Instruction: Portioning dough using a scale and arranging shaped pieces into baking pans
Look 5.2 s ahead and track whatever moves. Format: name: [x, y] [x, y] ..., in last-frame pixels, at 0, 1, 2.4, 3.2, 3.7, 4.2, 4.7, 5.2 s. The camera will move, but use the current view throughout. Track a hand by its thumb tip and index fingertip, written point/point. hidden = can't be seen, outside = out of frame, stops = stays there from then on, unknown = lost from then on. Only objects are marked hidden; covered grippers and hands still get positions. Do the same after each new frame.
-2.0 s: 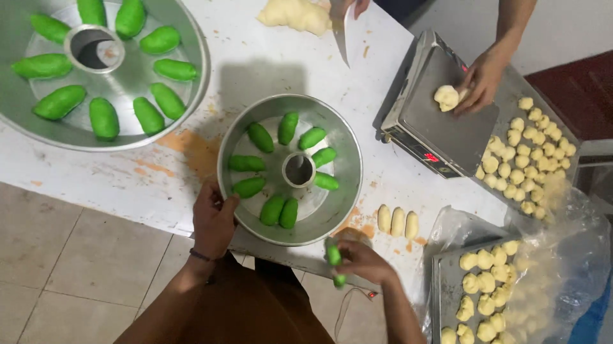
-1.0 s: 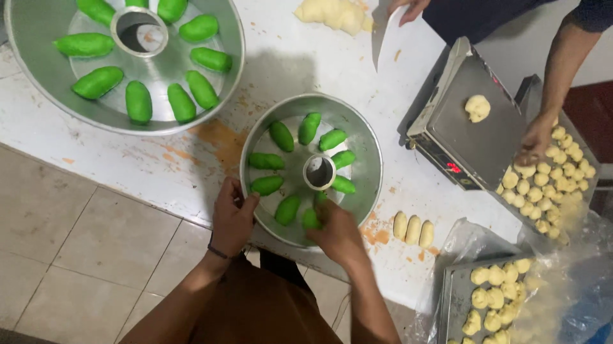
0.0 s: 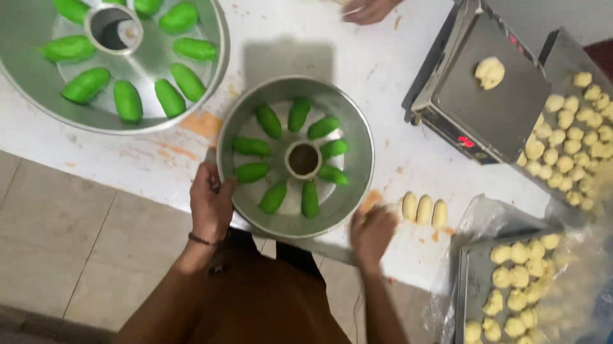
small metal tube pan: [296, 158] [302, 159] [292, 131] stops
green dough piece: [309, 199] [309, 199] [309, 199] [309, 199] [303, 164] [289, 165] [297, 171] [297, 171]
green dough piece: [273, 197] [273, 197] [299, 219] [278, 164] [276, 171] stops
left hand: [229, 182]/[221, 184] [249, 196]/[243, 202] [257, 187]/[248, 198] [257, 188]/[251, 191] [253, 189]/[243, 198] [254, 189]/[243, 199] [251, 189]/[240, 194] [250, 189]/[242, 192]
right hand: [360, 211]/[372, 216] [353, 225]/[371, 216] [290, 222]/[317, 213] [285, 180]/[292, 169] [315, 174]/[319, 160] [300, 185]/[303, 162] [354, 237]/[365, 222] [349, 240]/[360, 228]

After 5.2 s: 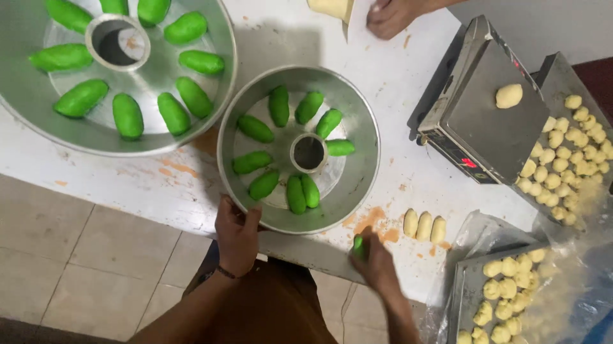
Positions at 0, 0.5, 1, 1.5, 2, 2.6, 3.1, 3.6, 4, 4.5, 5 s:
small metal tube pan: [299, 150] [301, 152] [292, 153] [294, 155] [300, 153] [296, 167] [292, 174] [287, 189] [301, 186] stops
green dough piece: [359, 246] [323, 178] [277, 219] stops
green dough piece: [339, 147] [339, 147] [339, 147] [339, 147] [339, 147] [336, 178] [388, 183] stops
pale yellow dough roll: [410, 223] [410, 223] [410, 223] [398, 226] [326, 172] [307, 218] stops
pale yellow dough roll: [423, 226] [423, 226] [423, 226] [423, 226] [423, 226] [423, 226] [423, 226] [423, 226] [420, 224] [398, 229] [320, 224]
left hand: [257, 207]/[248, 210] [257, 208]/[252, 200] [248, 208]/[238, 210] [246, 205]/[237, 210] [250, 202]/[243, 210] [238, 188]/[233, 191] [219, 184]/[215, 189] [222, 165]/[218, 154] [215, 175]/[217, 166] [203, 183]/[206, 172] [219, 184]/[230, 176]
right hand: [351, 255]/[362, 242] [324, 192]/[324, 177] [365, 203]/[367, 187] [391, 231]/[390, 224] [329, 182]/[328, 182] [347, 193]/[344, 173] [386, 193]/[393, 174] [413, 219]/[424, 207] [417, 225]/[426, 226] [388, 237]/[399, 233] [311, 236]/[325, 218]

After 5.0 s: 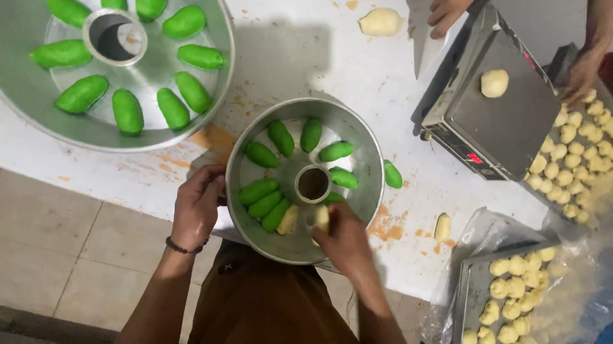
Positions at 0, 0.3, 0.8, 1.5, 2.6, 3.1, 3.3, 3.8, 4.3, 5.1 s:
green dough piece: [334, 199] [334, 199] [334, 199] [334, 199] [334, 199] [334, 199] [334, 199] [360, 208] [391, 220] [371, 235]
pale yellow dough roll: [321, 221] [302, 214] [300, 218] [298, 224] stops
pale yellow dough roll: [443, 226] [443, 226] [443, 226] hidden [310, 216] [312, 214] [308, 218] [309, 226] stops
left hand: [219, 180]/[230, 171] [217, 178]/[231, 172] [215, 182]/[223, 176] [219, 182]/[231, 179] [209, 182]/[223, 180] [206, 185]/[221, 182] [213, 191]/[227, 188] [209, 203]/[221, 199] [202, 211]/[216, 207] [214, 197]/[227, 193]
right hand: [311, 232]/[326, 214] [292, 226]/[304, 216] [294, 232]/[333, 191] [451, 206]/[452, 211] [306, 221]/[316, 207] [307, 228]/[317, 218] [304, 227]/[309, 209] [323, 234]/[324, 203] [389, 222]/[386, 224] [359, 239]/[376, 206]

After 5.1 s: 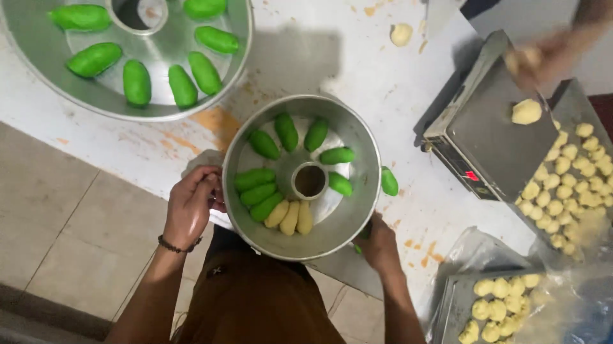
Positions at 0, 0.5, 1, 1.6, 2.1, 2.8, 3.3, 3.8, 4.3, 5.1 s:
green dough piece: [389, 182] [389, 182] [389, 182] hidden hidden [322, 208] [304, 231] stops
green dough piece: [361, 239] [316, 208] [310, 225] stops
green dough piece: [340, 183] [340, 183] [340, 183] [340, 183] [340, 183] [340, 183] [342, 181] [368, 204] [377, 216] [341, 233]
left hand: [212, 178]/[225, 176] [210, 173]/[223, 171] [205, 175]/[219, 173] [209, 177]/[223, 175] [212, 178]/[225, 177] [203, 190]/[217, 188] [206, 204]/[218, 195] [233, 192]/[223, 193] [221, 168]/[212, 173] [221, 167]/[218, 165]
right hand: [348, 241]/[369, 212] [307, 223]/[319, 198] [327, 224]/[331, 192] [371, 176]/[384, 171] [368, 175]/[374, 166] [321, 216]/[324, 193] [331, 217]/[325, 193] [364, 214]/[359, 196] [364, 214]/[379, 219] [334, 246]/[341, 225]

